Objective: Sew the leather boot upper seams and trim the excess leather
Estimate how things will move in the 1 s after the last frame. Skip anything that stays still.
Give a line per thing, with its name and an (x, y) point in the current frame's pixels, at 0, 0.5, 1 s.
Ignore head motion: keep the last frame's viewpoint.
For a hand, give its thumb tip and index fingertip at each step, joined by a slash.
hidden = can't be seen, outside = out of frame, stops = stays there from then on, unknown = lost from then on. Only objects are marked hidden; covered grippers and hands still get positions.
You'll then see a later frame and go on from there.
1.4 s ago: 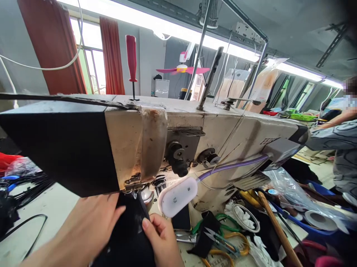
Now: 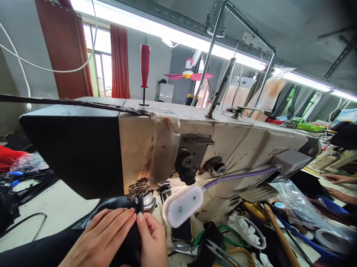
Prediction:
black leather boot upper: (122, 231) (126, 238) (128, 240)
left hand: (130, 254)/(136, 218) (137, 249)/(138, 210) (132, 244)/(136, 207)
right hand: (141, 212)/(136, 227) (139, 218)/(135, 226) (145, 221)/(140, 211)

